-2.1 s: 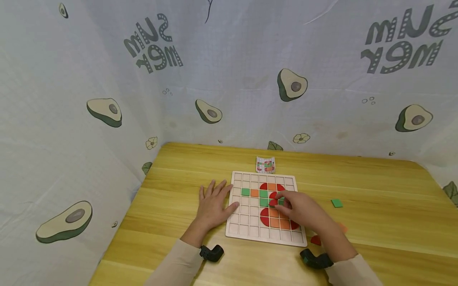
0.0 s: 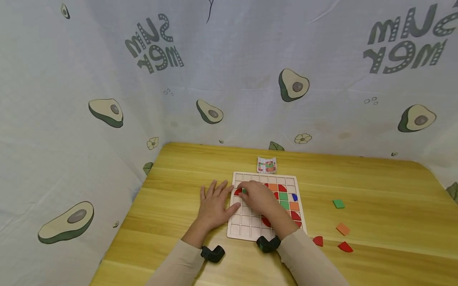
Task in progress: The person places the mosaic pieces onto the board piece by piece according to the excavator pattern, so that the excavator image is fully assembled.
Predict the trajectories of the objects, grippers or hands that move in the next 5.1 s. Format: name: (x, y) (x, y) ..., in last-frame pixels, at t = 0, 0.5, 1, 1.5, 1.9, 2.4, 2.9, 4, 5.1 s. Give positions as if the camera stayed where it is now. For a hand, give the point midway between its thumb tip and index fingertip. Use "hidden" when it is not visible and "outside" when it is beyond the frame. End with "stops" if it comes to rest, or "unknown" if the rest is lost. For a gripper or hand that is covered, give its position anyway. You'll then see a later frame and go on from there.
green square mosaic piece: (339, 204) (339, 204) (339, 204) (340, 204) (339, 205) (328, 202) (304, 200) (248, 203) (237, 200)
right hand: (246, 194) (271, 193) (334, 200) (348, 205) (350, 207) (338, 206) (314, 205) (256, 206) (246, 202)

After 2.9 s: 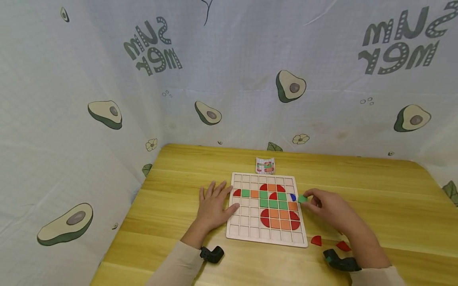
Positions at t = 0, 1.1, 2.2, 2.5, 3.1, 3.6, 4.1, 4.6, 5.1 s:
green square mosaic piece: (302, 199) (247, 203) (236, 201) stops
orange square mosaic piece: (341, 228) (341, 228) (341, 228) (341, 228) (341, 228) (341, 228) (342, 228) (330, 220) (292, 213)
right hand: (312, 205) (254, 206) (244, 202) (253, 201) (294, 208) (337, 223) (356, 234) (342, 225) (304, 220)

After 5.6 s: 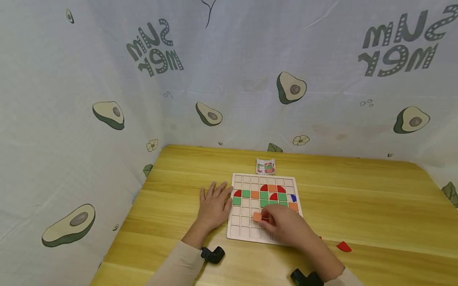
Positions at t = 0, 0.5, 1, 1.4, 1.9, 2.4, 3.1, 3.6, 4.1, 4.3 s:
orange square mosaic piece: (257, 217) (245, 217) (240, 212) (238, 211) stops
right hand: (269, 223) (256, 222) (251, 215) (249, 214) (250, 213) (248, 213) (247, 213) (251, 214) (296, 219) (314, 225)

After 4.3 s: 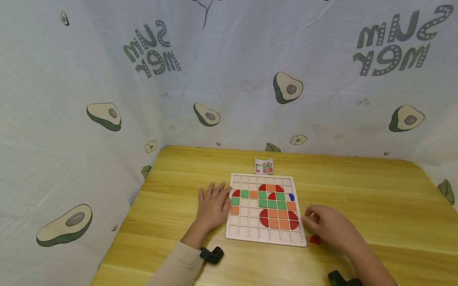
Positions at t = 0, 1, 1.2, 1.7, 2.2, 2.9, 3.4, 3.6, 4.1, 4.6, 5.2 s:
red quarter-circle mosaic piece: (315, 240) (317, 238) (313, 232) (309, 227) (260, 226) (235, 218) stops
red quarter-circle mosaic piece: (341, 245) (341, 245) (341, 245) (341, 245) (341, 245) (341, 245) (341, 245) (341, 245) (341, 244) (339, 244) (329, 238)
right hand: (312, 223) (326, 244) (324, 241) (319, 233) (271, 232) (243, 223) (273, 223) (300, 227) (347, 246) (347, 247) (333, 244)

